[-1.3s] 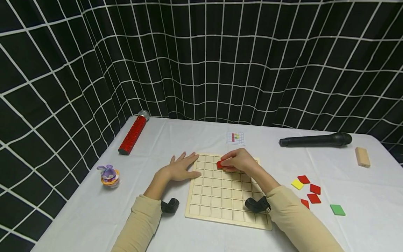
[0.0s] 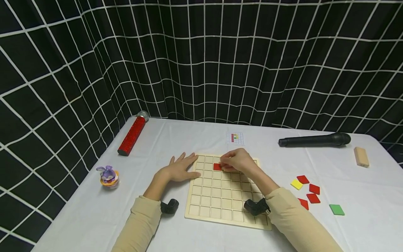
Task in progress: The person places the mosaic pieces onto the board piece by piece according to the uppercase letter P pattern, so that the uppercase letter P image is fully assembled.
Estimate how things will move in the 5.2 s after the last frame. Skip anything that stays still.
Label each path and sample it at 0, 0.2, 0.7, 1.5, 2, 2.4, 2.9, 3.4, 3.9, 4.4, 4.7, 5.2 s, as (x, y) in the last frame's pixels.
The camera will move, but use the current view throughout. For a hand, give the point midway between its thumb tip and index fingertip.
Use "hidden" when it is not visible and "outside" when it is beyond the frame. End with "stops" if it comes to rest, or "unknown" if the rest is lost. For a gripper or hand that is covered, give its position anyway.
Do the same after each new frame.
right hand: (228, 157) (231, 154) (241, 153) (262, 165) (276, 172) (284, 178) (295, 183) (302, 187) (306, 189) stops

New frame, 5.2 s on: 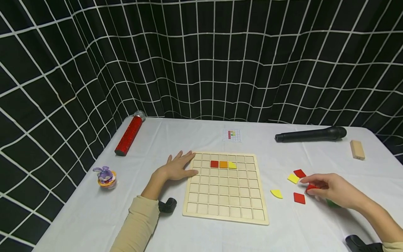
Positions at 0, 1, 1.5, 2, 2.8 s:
red square mosaic tile: (312, 188) (284, 175) (267, 174) (253, 172) (238, 171)
right hand: (302, 183) (283, 168) (269, 166) (255, 164) (243, 163)

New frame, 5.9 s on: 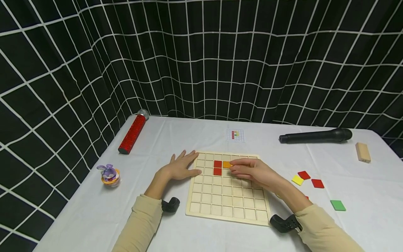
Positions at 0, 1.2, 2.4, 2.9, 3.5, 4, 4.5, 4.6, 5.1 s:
red square mosaic tile: (306, 198) (306, 198) (304, 200) (304, 200) (305, 199) (295, 191) (284, 182) (280, 180) (265, 173)
right hand: (238, 162) (280, 173) (297, 185) (298, 190) (298, 191) (293, 182) (285, 175) (282, 173) (268, 168)

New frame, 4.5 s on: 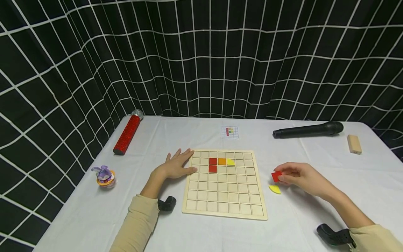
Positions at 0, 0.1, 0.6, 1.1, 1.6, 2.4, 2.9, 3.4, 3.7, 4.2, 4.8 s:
red square mosaic tile: (277, 176) (274, 174) (259, 169) (246, 166) (235, 161) (223, 167) (221, 174) (219, 176) (219, 177) (215, 177) (212, 177)
right hand: (278, 170) (276, 168) (262, 164) (252, 162) (241, 157) (231, 162) (229, 168) (227, 170) (227, 171) (226, 169) (228, 167)

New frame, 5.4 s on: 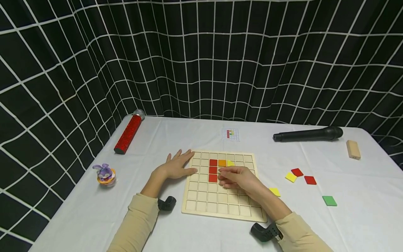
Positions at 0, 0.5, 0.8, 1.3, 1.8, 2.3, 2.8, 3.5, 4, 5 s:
right hand: (227, 168) (229, 167) (239, 156) (261, 137) (279, 130) (297, 128) (307, 129) (310, 141) (300, 149) (304, 164)

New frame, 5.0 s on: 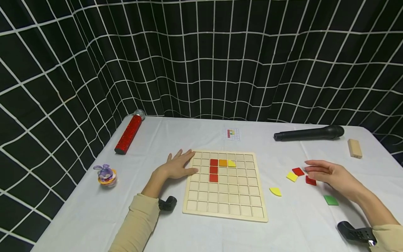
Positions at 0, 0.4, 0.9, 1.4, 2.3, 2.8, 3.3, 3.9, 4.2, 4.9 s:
red square mosaic tile: (311, 181) (310, 180) (310, 180) (313, 181) (312, 175) (305, 168) (291, 165) (278, 160) (271, 159) (259, 156)
right hand: (305, 163) (304, 168) (304, 173) (305, 173) (307, 168) (303, 161) (292, 159) (281, 155) (275, 154) (263, 151)

